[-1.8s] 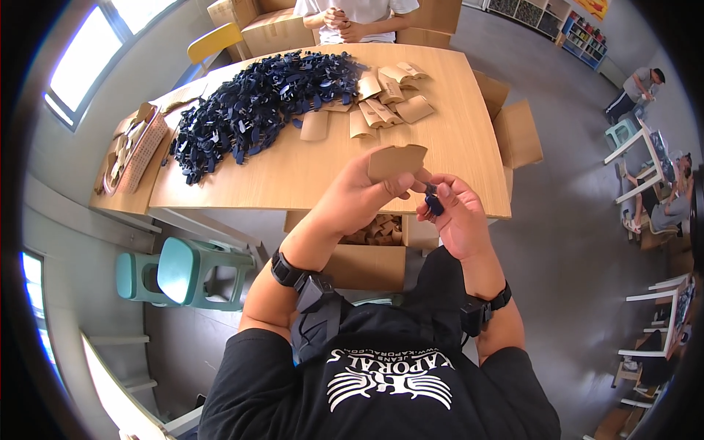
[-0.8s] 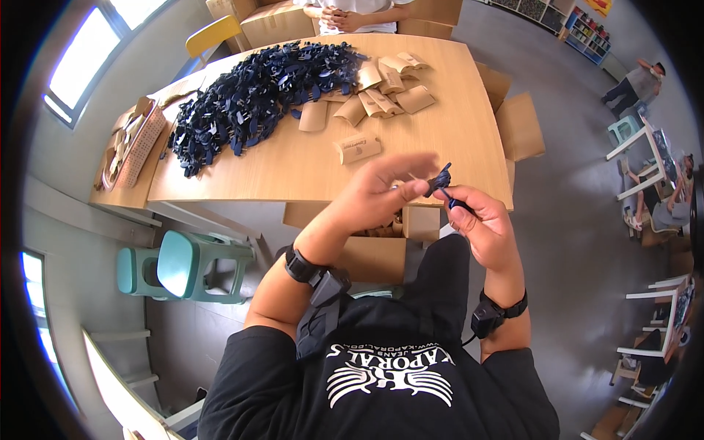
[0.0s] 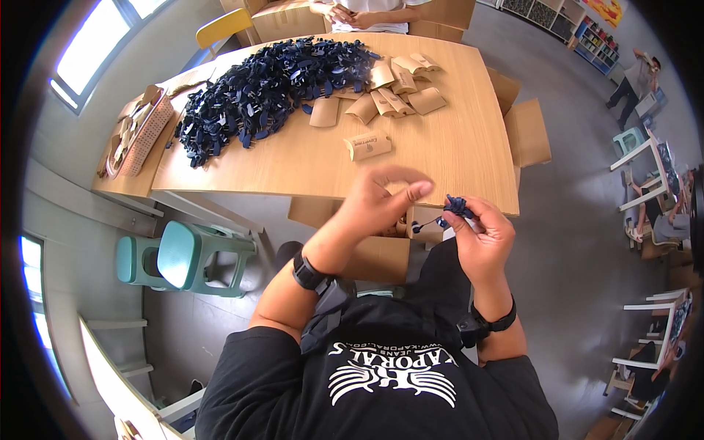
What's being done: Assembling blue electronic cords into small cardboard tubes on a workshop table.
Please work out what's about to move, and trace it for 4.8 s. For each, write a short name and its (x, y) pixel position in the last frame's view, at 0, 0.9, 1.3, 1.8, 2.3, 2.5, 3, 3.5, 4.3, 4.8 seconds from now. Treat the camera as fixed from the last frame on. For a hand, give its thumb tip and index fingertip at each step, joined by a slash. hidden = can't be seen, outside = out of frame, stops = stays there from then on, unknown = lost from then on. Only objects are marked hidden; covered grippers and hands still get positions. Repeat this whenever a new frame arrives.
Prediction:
small brown cardboard tube: (368, 146) (415, 205) (419, 223) (426, 225) (425, 224) (426, 236) (422, 235) (410, 201) (401, 174) (401, 170)
coiled blue earphone cord: (456, 208) (518, 203) (487, 207) (488, 221) (469, 256) (489, 238) (468, 239) (418, 203) (405, 168) hidden
left hand: (420, 187)/(420, 180) (433, 222)/(431, 198) (441, 247)/(438, 214) (445, 243)/(439, 212) (439, 241)/(438, 211) (439, 252)/(443, 222) (443, 251)/(443, 220) (427, 220)/(426, 194) (418, 193)/(423, 163) (417, 191)/(419, 157)
right hand: (446, 216)/(455, 202) (497, 209)/(530, 175) (466, 209)/(503, 190) (468, 213)/(504, 220) (451, 250)/(488, 253) (470, 239)/(510, 233) (454, 238)/(482, 229) (424, 208)/(421, 192) (404, 178)/(409, 170) (402, 173)/(407, 165)

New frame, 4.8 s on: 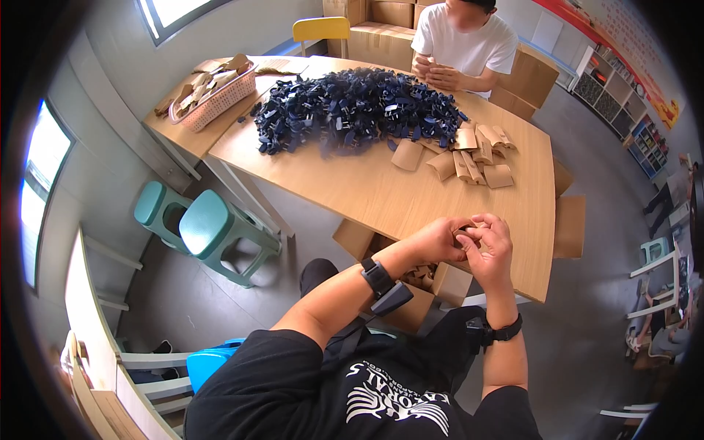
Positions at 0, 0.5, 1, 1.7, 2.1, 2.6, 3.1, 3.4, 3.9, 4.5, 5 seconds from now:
small brown cardboard tube: (466, 234) (464, 232) (465, 231) (464, 229) (463, 232) (463, 231) (462, 231) (459, 233) (457, 231) (469, 234) (458, 246)
left hand: (469, 256)/(480, 227) (472, 246)/(475, 239) (471, 247)/(476, 239) (461, 252)/(469, 244) (468, 249)/(472, 242) (470, 246)/(473, 238) (466, 243)/(469, 243) (466, 247)/(468, 244) (464, 244)/(465, 241) (461, 230)/(477, 231) (460, 224)/(473, 218)

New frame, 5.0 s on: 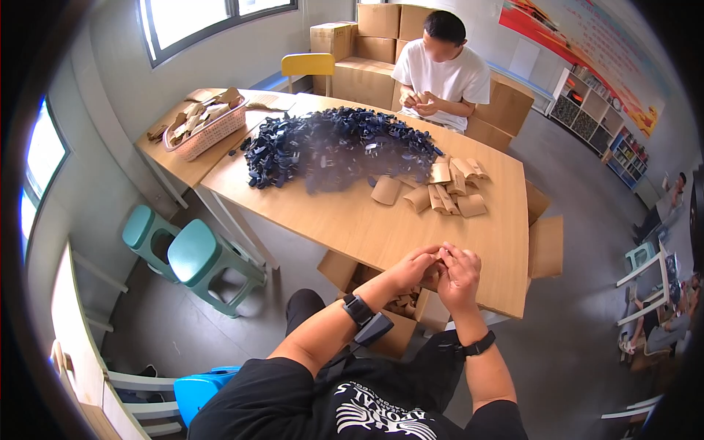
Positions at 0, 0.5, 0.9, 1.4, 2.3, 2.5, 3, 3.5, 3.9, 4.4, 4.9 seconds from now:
small brown cardboard tube: (435, 273) (427, 299) (390, 307) hidden hidden hidden hidden hidden hidden hidden hidden
coiled blue earphone cord: hidden hidden hidden hidden hidden hidden hidden hidden hidden (346, 112) (432, 251)
left hand: (435, 252)/(448, 246) (433, 313)/(450, 285) (401, 312)/(403, 310) (387, 278)/(397, 279) (331, 193)/(320, 170) (322, 183)/(306, 157) (301, 174)/(301, 171) (330, 182)/(325, 153) (324, 169)/(327, 160) (345, 109)/(343, 99) (436, 225)/(446, 224)
right hand: (440, 266)/(443, 250) (423, 309)/(426, 282) (434, 325)/(451, 280) (483, 304)/(487, 282) (481, 284)/(483, 279) (480, 284)/(483, 277) (479, 287)/(478, 281) (477, 290)/(476, 284) (475, 293)/(477, 285) (476, 288)/(477, 284) (421, 283)/(436, 254)

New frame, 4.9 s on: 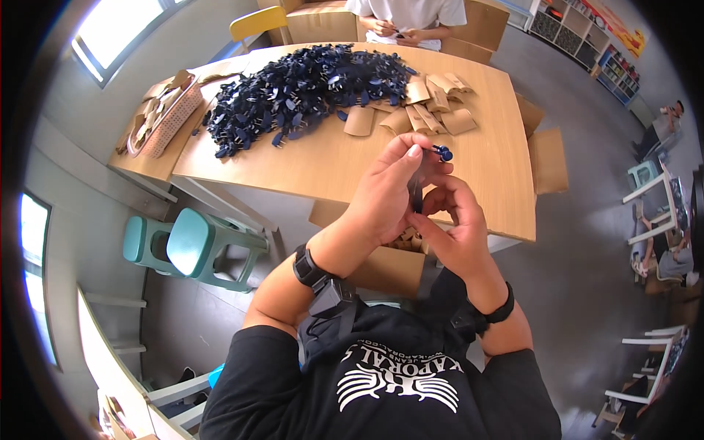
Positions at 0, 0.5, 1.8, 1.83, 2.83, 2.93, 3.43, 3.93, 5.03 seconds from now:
small brown cardboard tube: (360, 121) (360, 121) (360, 125) (360, 125) (436, 208) (435, 200) (430, 229) (441, 232) (424, 216)
coiled blue earphone cord: (420, 179) (453, 203) (476, 259) (479, 261) (474, 228) (468, 228) (482, 240) (484, 238) (432, 214)
left hand: (418, 148)/(430, 145) (431, 216)/(440, 195) (364, 136)/(350, 122) (365, 136)/(348, 121) (432, 213)/(430, 196) (438, 212)/(435, 194) (436, 221)/(456, 202) (453, 249)/(454, 230) (427, 235)/(436, 218)
right hand: (415, 218)/(427, 182) (459, 223)/(453, 210) (468, 262)/(479, 251) (470, 265)/(481, 254) (466, 238)/(482, 205) (460, 239)/(475, 207) (471, 247)/(496, 228) (477, 241)/(497, 227) (438, 223)/(442, 213)

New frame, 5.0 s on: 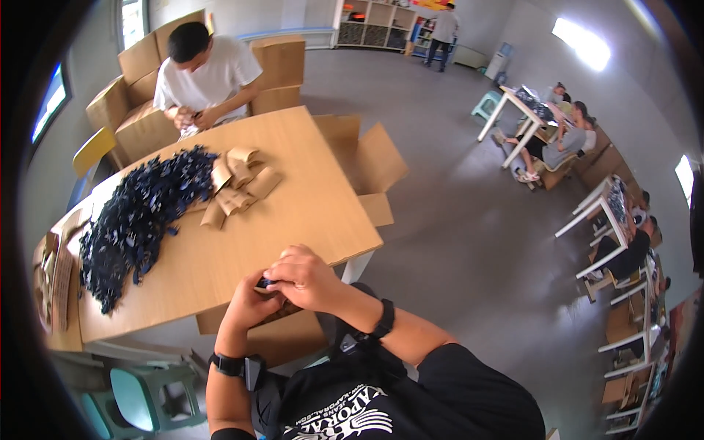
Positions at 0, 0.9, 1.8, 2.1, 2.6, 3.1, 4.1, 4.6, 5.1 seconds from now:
small brown cardboard tube: (264, 286) (248, 262) (238, 254) (233, 257) (224, 254) (223, 255) (229, 254) (234, 257) (243, 260)
left hand: (282, 297)/(281, 279) (271, 265)/(270, 249) (257, 261)/(260, 254) (253, 265)/(256, 254) (237, 254)/(238, 244) (228, 254)/(231, 243) (240, 255)/(244, 246) (245, 258)/(251, 253) (248, 262)/(257, 252)
right hand: (275, 286)/(271, 278) (256, 270)/(258, 263) (246, 266)/(247, 259) (242, 267)/(242, 260) (231, 261)/(235, 248) (224, 266)/(234, 256) (227, 267)/(234, 258) (234, 270)/(241, 259) (254, 267)/(252, 257)

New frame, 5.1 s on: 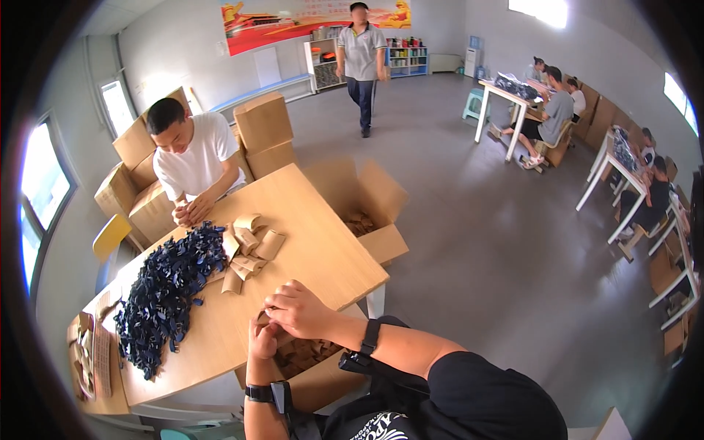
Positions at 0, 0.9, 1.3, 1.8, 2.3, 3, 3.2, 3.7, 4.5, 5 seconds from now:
small brown cardboard tube: (265, 318) (284, 321) (281, 342) (300, 378) (286, 359) hidden hidden hidden hidden hidden
coiled blue earphone cord: hidden hidden hidden hidden hidden hidden hidden (159, 283) (290, 340) (288, 347)
left hand: (272, 319)/(279, 308) (271, 311)/(283, 299) (289, 339)/(280, 317) (308, 380)/(304, 368) (302, 370)/(297, 358) (193, 332)/(185, 326) (194, 322)/(189, 321) (153, 290)/(157, 295) (290, 343)/(289, 333) (281, 349)/(277, 343)
right hand: (275, 322)/(272, 314) (283, 316)/(275, 305) (289, 349)/(263, 327) (306, 329)/(293, 293) (298, 326)/(293, 299) (300, 325)/(295, 297) (299, 324)/(295, 298) (302, 325)/(300, 299) (299, 350)/(296, 333) (289, 359)/(300, 349)

